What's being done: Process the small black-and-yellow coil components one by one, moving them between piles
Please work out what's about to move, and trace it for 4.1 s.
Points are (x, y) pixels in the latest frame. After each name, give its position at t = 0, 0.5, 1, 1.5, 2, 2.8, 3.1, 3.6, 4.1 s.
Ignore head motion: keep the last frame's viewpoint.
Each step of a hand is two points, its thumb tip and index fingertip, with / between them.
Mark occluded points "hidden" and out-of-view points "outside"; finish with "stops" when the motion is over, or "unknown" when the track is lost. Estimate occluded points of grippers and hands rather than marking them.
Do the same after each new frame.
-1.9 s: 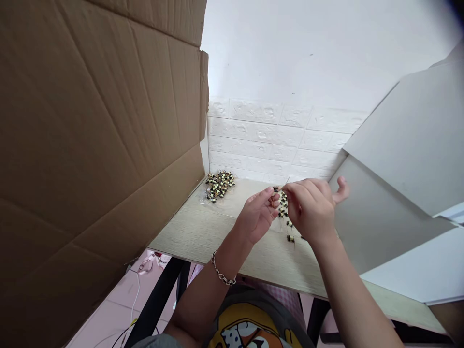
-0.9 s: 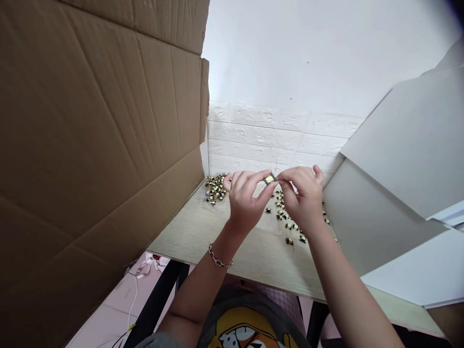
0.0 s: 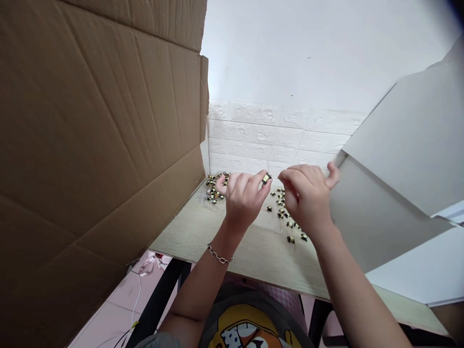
left hand: (268, 183)/(268, 173) (267, 183)/(267, 173) (271, 184)/(270, 175) (274, 185)/(271, 176) (274, 186)/(271, 177) (273, 186)/(271, 178) (274, 184)/(271, 175) (275, 177)/(272, 168) (275, 178)/(272, 168)
right hand: (289, 179)/(279, 180) (277, 180)/(270, 182) (278, 177)/(275, 179) (277, 180)/(276, 183) (278, 183)/(276, 186) (278, 183)/(275, 186) (278, 181)/(274, 183) (280, 174)/(275, 177) (280, 175)/(274, 177)

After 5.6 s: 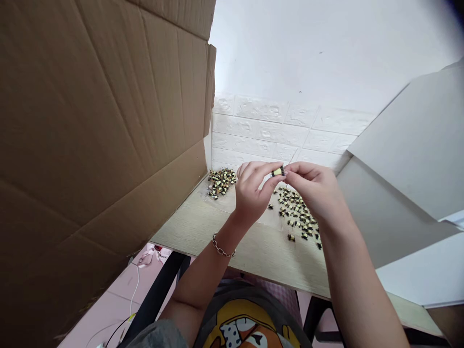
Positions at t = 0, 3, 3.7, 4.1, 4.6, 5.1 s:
small black-and-yellow coil component: (278, 172) (296, 179) (300, 186) (301, 187) (302, 187) (295, 187)
left hand: (282, 176)/(283, 165) (289, 172)/(307, 180) (293, 180)/(309, 186) (297, 182)/(307, 183) (302, 188)/(307, 186) (288, 182)/(299, 189)

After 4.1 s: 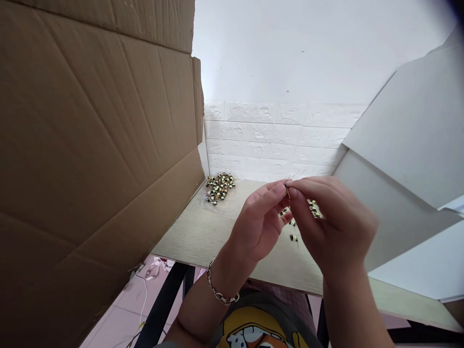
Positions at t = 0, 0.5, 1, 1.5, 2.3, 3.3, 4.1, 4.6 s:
small black-and-yellow coil component: (286, 189) (287, 190) (281, 190) (281, 190) (281, 192) (302, 202) (303, 205) (306, 209)
left hand: (282, 185)/(292, 185) (287, 191)/(293, 188) (275, 185)/(286, 191) (275, 186)/(286, 192) (290, 198)/(292, 185) (308, 212)/(310, 194) (309, 212)/(307, 198) (308, 216)/(309, 200)
right hand: (292, 198)/(286, 190) (293, 203)/(288, 198) (287, 203)/(285, 192) (289, 197)/(283, 191) (292, 198)/(289, 197) (309, 197)/(305, 199) (316, 200)/(316, 200) (321, 202)/(319, 203)

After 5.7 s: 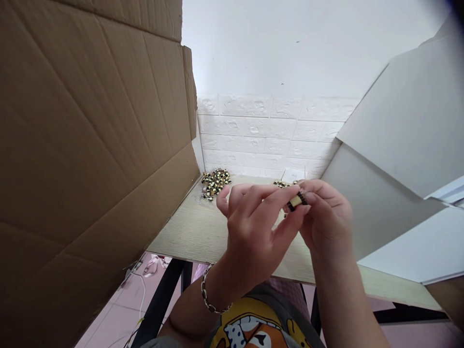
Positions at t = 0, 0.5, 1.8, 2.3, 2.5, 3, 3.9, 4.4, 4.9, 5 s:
small black-and-yellow coil component: (296, 201) (297, 202) (288, 188) (277, 186) (277, 178) (280, 171) (278, 176) (275, 176) (281, 181) (282, 183)
left hand: (300, 206)/(299, 193) (302, 205)/(298, 196) (288, 191)/(290, 185) (270, 181)/(284, 185) (271, 173)/(285, 176) (277, 166)/(289, 172) (277, 173)/(287, 175) (272, 171)/(280, 178) (290, 188)/(293, 175) (291, 191)/(294, 176)
right hand: (301, 194)/(299, 194) (301, 195)/(300, 195) (293, 195)/(292, 196) (286, 190)/(282, 194) (287, 180)/(282, 183) (290, 172)/(281, 170) (286, 181)/(275, 179) (286, 180)/(276, 177) (289, 182)/(284, 182) (290, 183)/(285, 182)

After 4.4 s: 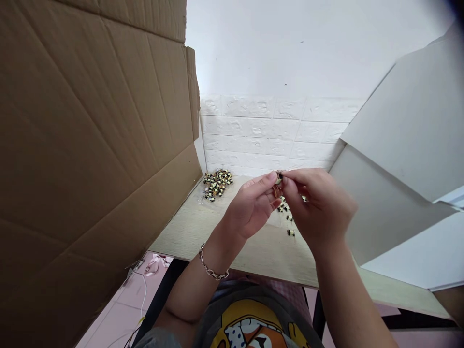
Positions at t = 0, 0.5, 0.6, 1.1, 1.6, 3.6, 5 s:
small black-and-yellow coil component: (278, 178) (285, 183) (286, 185) (285, 187) (284, 187) (255, 178) (269, 196)
left hand: (275, 173)/(284, 180) (294, 190)/(297, 177) (295, 193)/(298, 178) (295, 193)/(298, 179) (291, 193)/(294, 181) (260, 182)/(256, 171) (266, 195)/(270, 190)
right hand: (289, 181)/(280, 179) (292, 184)/(288, 183) (293, 185)/(289, 184) (291, 188)/(287, 186) (290, 190)/(288, 190) unknown

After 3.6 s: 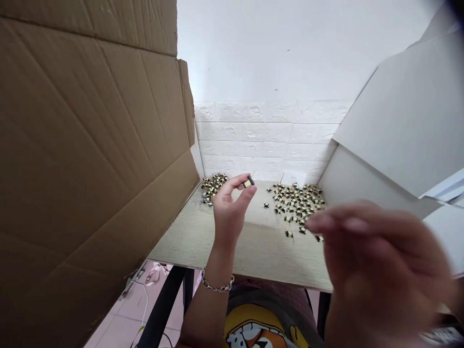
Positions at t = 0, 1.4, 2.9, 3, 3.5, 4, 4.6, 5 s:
small black-and-yellow coil component: (248, 183) (262, 199) (282, 167) (283, 170) (275, 174) (272, 176) stops
left hand: (252, 186)/(248, 176) (258, 198)/(263, 193) (291, 176)/(284, 164) (292, 176)/(284, 165) (282, 178)/(278, 171) (280, 179)/(274, 173) stops

